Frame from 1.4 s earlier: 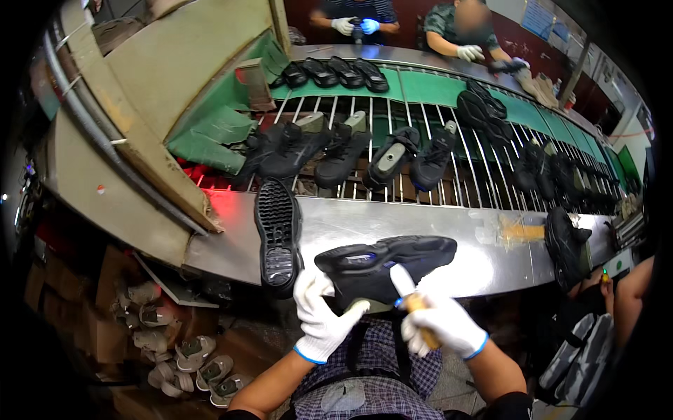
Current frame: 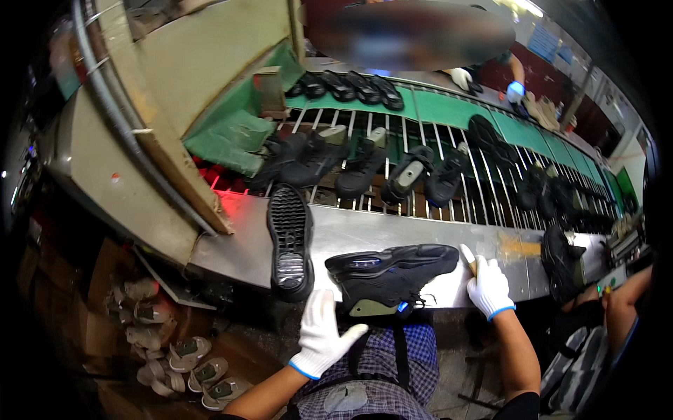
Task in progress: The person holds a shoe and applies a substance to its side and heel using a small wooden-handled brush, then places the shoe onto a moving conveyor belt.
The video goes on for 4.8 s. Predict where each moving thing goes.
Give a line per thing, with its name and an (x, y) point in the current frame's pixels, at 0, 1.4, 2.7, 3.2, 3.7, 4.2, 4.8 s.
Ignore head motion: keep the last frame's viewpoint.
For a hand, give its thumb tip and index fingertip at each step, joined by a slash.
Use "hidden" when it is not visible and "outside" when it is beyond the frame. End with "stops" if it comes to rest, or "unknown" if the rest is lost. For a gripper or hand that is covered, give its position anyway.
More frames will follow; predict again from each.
black sneaker with blue heel insert: (387, 276) (439, 305) (425, 265) (423, 260) (422, 256) (424, 259) (418, 262)
wooden-handled knife tool: (472, 265) (478, 268) (447, 274) (432, 274) (420, 278) (408, 284) (455, 271)
left hand: (362, 327)/(329, 293) (435, 351)/(456, 333) (412, 284)/(415, 234) (406, 281)/(407, 234) (403, 278)/(405, 233) (401, 277)/(407, 235) (393, 280)/(405, 238)
right hand: (474, 277)/(478, 258) (474, 318)/(471, 301) (440, 278)/(443, 279) (422, 289)/(430, 285) (405, 288)/(414, 285) (397, 290)/(401, 291) (443, 279)/(450, 270)

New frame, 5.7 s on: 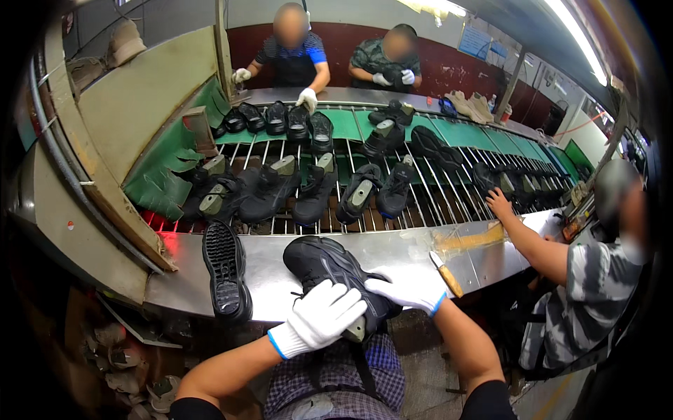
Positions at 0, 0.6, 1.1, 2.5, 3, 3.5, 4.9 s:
black sneaker with blue heel insert: (339, 279) (354, 244) (369, 290) (469, 174) hidden hidden hidden
black shoe upper on a last: (395, 188) (395, 188) (395, 188) (390, 201) (358, 293) (385, 340) (393, 362)
black rubber sole: (226, 272) (226, 272) (226, 272) (226, 272) (239, 271) (248, 270) (378, 341)
left hand: (345, 323)/(361, 301) (338, 279)/(321, 241) (365, 337)/(376, 308) (308, 315)/(322, 307) (351, 329)/(360, 299) (251, 231)/(234, 225) (381, 363)/(386, 315)
right hand: (365, 285)/(370, 274) (374, 256)/(394, 211) (410, 306)/(409, 280) (386, 214)/(386, 200) (378, 310)/(369, 306) (403, 338)/(384, 340) (393, 358)/(379, 361)

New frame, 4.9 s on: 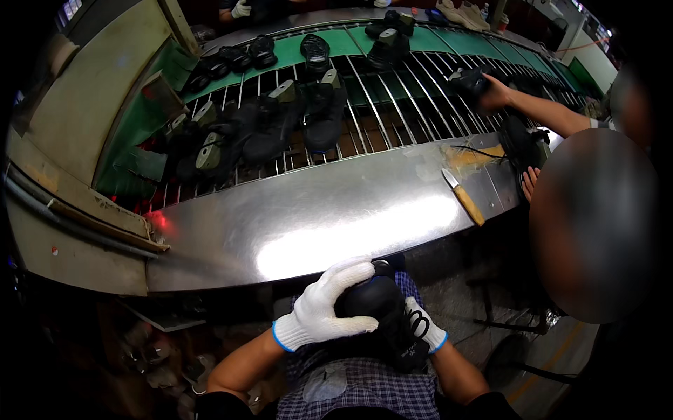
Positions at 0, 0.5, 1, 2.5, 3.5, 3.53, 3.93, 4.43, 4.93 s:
black shoe upper on a last: (389, 320) (342, 331) (325, 368) (316, 349) (327, 361) (329, 362) (352, 343) (340, 353) (319, 362)
black rubber sole: (368, 294) (322, 258) (280, 305) (284, 302) (302, 292) (301, 292) (363, 276) (346, 278) (348, 293)
left hand: (371, 326)/(367, 266) (304, 290)/(289, 243) (276, 327)/(254, 286) (254, 315)/(245, 278) (283, 302)/(279, 262) (282, 301)/(280, 261) (335, 282)/(330, 252) (337, 281)/(325, 262) (348, 271)/(348, 261)
right hand: (398, 304)/(384, 308) (345, 304)/(335, 297) (306, 297)/(288, 281) (333, 331)/(320, 289) (331, 346)/(318, 294) (330, 346)/(317, 293) (366, 315)/(358, 232) (384, 269)/(371, 235) (364, 321)/(348, 250)

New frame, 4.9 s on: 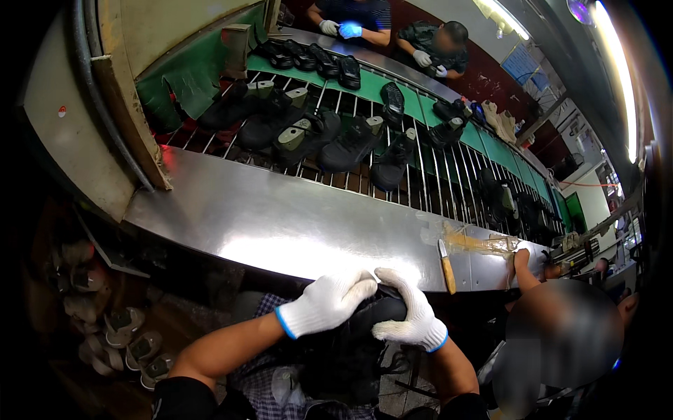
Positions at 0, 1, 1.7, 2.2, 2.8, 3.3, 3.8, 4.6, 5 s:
black shoe upper on a last: (352, 352) (356, 358) (371, 315) (355, 342) (351, 326) (344, 327) (341, 315) (408, 257) (396, 286)
black rubber sole: (373, 304) (379, 312) (365, 292) (365, 328) (349, 366) (346, 351) (353, 335) (418, 232) (411, 264)
left hand: (370, 288)/(369, 281) (355, 330)/(374, 296) (301, 237)/(336, 247) (374, 289)/(373, 303) (345, 383)/(348, 351) (343, 370)/(332, 336) (316, 335)/(323, 273) (426, 293)/(437, 258) (415, 330)/(441, 313)
right hand: (367, 333)/(375, 272) (393, 331)/(387, 295) (395, 356)/(394, 317) (364, 350)/(385, 307) (348, 388)/(358, 352) (343, 375)/(362, 332) (341, 363)/(334, 319) (454, 261)/(471, 237) (433, 295)/(432, 277)

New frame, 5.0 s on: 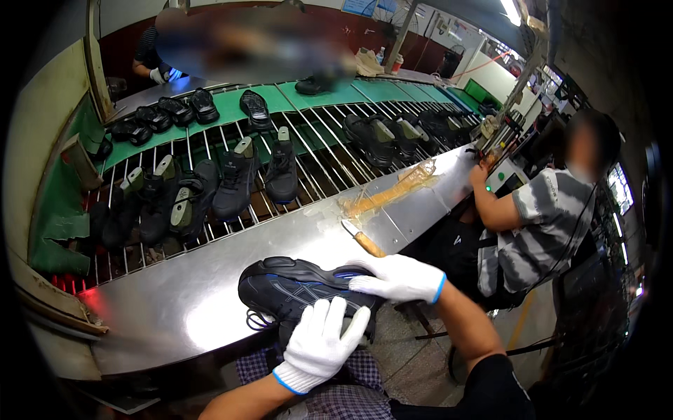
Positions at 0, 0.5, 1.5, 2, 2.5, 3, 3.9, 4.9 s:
wooden-handled knife tool: (364, 240) (328, 273) (231, 347) (219, 348) (245, 328) (263, 240) (226, 323) (249, 254)
black shoe upper on a last: (310, 301) (193, 306) (217, 296) (214, 294) (215, 285) (217, 289) (208, 287) (215, 284)
black rubber sole: (310, 274) (183, 279) (202, 273) (200, 273) (202, 260) (204, 261) (194, 261) (201, 256)
left hand: (352, 330)/(362, 307) (184, 332)/(160, 320) (212, 334)/(170, 294) (201, 329)/(170, 295) (219, 329)/(177, 285) (221, 328)/(180, 285) (214, 323)/(162, 279) (219, 304)/(177, 263)
right hand: (353, 286)/(348, 265) (378, 234)/(374, 222) (217, 349)/(222, 363) (194, 337)/(194, 351) (228, 333)/(231, 345) (251, 239)/(246, 249) (234, 333)/(238, 318) (246, 271)/(255, 262)

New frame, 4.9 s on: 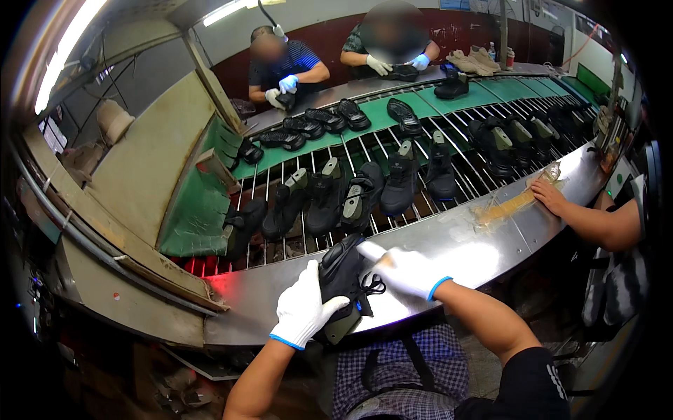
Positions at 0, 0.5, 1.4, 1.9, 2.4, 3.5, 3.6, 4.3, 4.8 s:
wooden-handled knife tool: (383, 258) (430, 259) (360, 285) (362, 277) (346, 283) (361, 278) (370, 266) (438, 261) (446, 263)
black shoe upper on a last: (345, 283) (349, 273) (346, 288) (351, 282) (347, 272) (343, 283) (346, 283) (338, 305) (329, 301)
black rubber sole: (336, 257) (360, 245) (329, 268) (333, 261) (332, 258) (332, 261) (336, 259) (331, 286) (322, 281)
left hand: (345, 302)/(311, 262) (376, 259)/(357, 227) (339, 303)/(314, 264) (346, 300)/(316, 260) (340, 298)/(315, 260) (345, 292)/(318, 263) (357, 285)/(326, 260) (361, 355)/(354, 330) (371, 339)/(363, 312)
right hand: (377, 274)/(387, 266) (420, 268)/(432, 243) (365, 295)/(377, 283) (368, 285)/(382, 278) (350, 292)/(362, 279) (360, 284)/(376, 277) (368, 272)/(378, 265) (437, 270)/(444, 251) (358, 294)/(356, 269)

